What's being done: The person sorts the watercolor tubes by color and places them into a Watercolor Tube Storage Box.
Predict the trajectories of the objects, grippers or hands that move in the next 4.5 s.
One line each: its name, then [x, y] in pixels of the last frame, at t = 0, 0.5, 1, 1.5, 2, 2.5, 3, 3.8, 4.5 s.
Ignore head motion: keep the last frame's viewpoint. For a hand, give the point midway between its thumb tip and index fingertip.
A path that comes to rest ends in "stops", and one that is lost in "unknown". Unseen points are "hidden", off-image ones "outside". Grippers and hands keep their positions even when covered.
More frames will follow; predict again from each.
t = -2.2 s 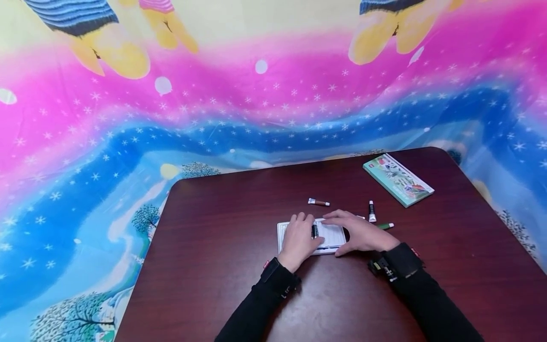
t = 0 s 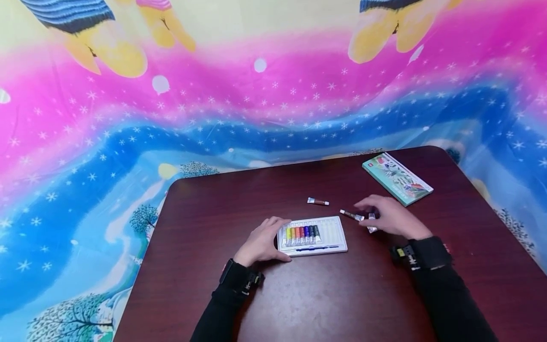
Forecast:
green paint tube: [379, 224] [376, 224] [376, 208] [380, 197] [381, 191] [376, 191] [347, 206] [322, 231] [321, 231]
right hand: [359, 217] [381, 226] [375, 210] [379, 193] [373, 187] [368, 187] [341, 205] [316, 231] [319, 234]

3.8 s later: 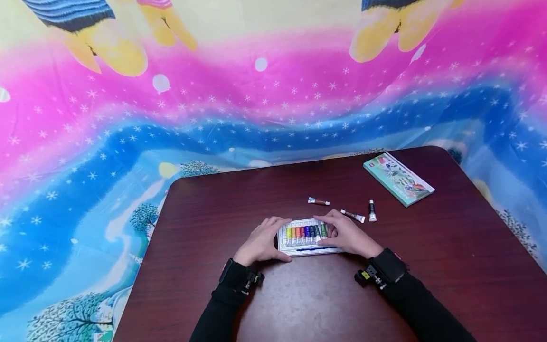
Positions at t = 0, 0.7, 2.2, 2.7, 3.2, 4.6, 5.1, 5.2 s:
reddish brown paint tube: [319, 201] [319, 201] [319, 201] [319, 201] [319, 201] [332, 200] [333, 200] [337, 201]
right hand: [316, 231] [319, 234] [330, 223] [356, 206] [337, 211] [337, 198] [336, 195] [337, 193]

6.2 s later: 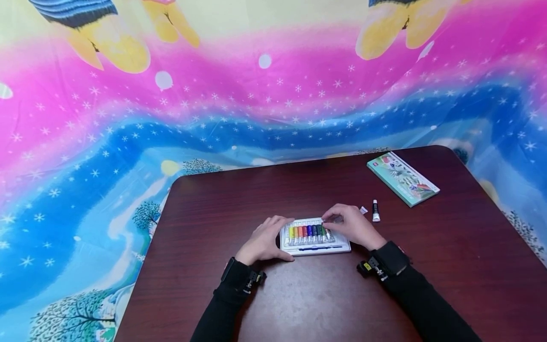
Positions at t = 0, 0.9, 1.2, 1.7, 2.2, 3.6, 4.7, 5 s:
dark brown paint tube: [361, 213] [361, 213] [361, 213] [359, 214] [357, 216] [352, 199] [349, 192] [345, 195]
right hand: [324, 223] [328, 232] [328, 235] [334, 219] [359, 211] [348, 194] [346, 194] [343, 198]

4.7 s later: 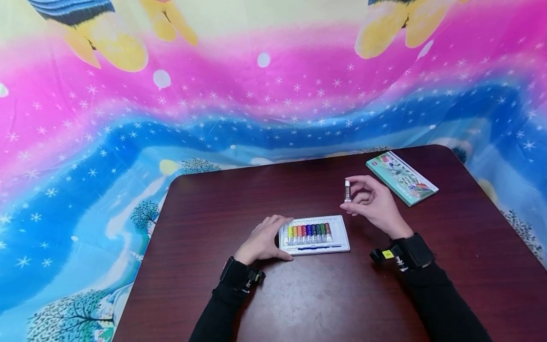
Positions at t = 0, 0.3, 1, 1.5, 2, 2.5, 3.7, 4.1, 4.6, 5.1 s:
dark brown paint tube: [348, 192] [344, 194] [331, 226] stops
black paint tube: [374, 208] [374, 208] [374, 208] [374, 208] [374, 208] hidden [366, 197] [361, 189] [362, 187] [344, 206]
right hand: [345, 194] [342, 197] [330, 227] [333, 230] [332, 232] [342, 215] [366, 194] [362, 190] [363, 187] [345, 207]

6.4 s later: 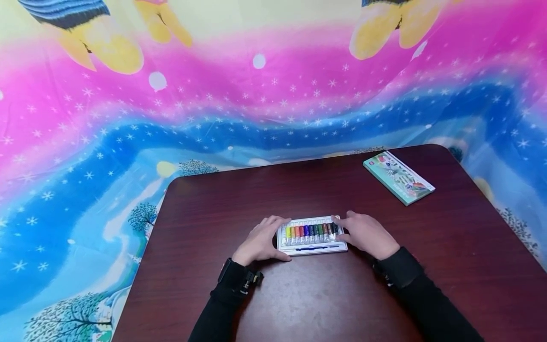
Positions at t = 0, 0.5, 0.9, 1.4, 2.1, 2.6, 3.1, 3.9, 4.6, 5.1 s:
white paint tube tray: [312, 235] [312, 235] [312, 235] [312, 235] [311, 235] [313, 238] [320, 251] [322, 269] stops
green paint tube: [320, 230] [320, 230] [320, 230] [321, 229] [321, 230] [324, 234] [332, 253] [327, 280] stops
reddish brown paint tube: [326, 229] [326, 229] [326, 229] [325, 229] [326, 230] [329, 234] [336, 257] [329, 286] stops
dark brown paint tube: [330, 229] [330, 229] [330, 229] [330, 228] [330, 229] [333, 235] [340, 260] [330, 292] stops
black paint tube: [335, 228] [335, 229] [335, 229] [334, 228] [334, 228] [338, 234] [344, 264] [332, 299] stops
left hand: [292, 239] [291, 239] [292, 238] [292, 238] [292, 239] [293, 237] [294, 234] [302, 242] stops
right hand: [336, 230] [336, 231] [333, 231] [327, 227] [328, 235] [332, 242] [340, 260] [344, 294] [355, 265] [415, 187]

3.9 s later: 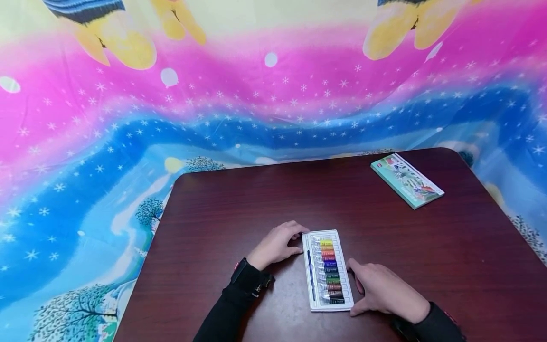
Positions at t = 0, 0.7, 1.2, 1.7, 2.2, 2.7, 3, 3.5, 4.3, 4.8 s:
mint green watercolor box: [408, 181] [408, 181] [407, 180] [393, 180] [344, 183] [324, 187] [322, 189] [312, 192] stops
left hand: [308, 242] [307, 242] [310, 240] [312, 247] [311, 247] [311, 245] [310, 238] [311, 220] [306, 218] [305, 212]
right hand: [349, 296] [361, 267] [424, 190] [408, 194] [360, 194] [341, 198] [340, 200] [333, 205] stops

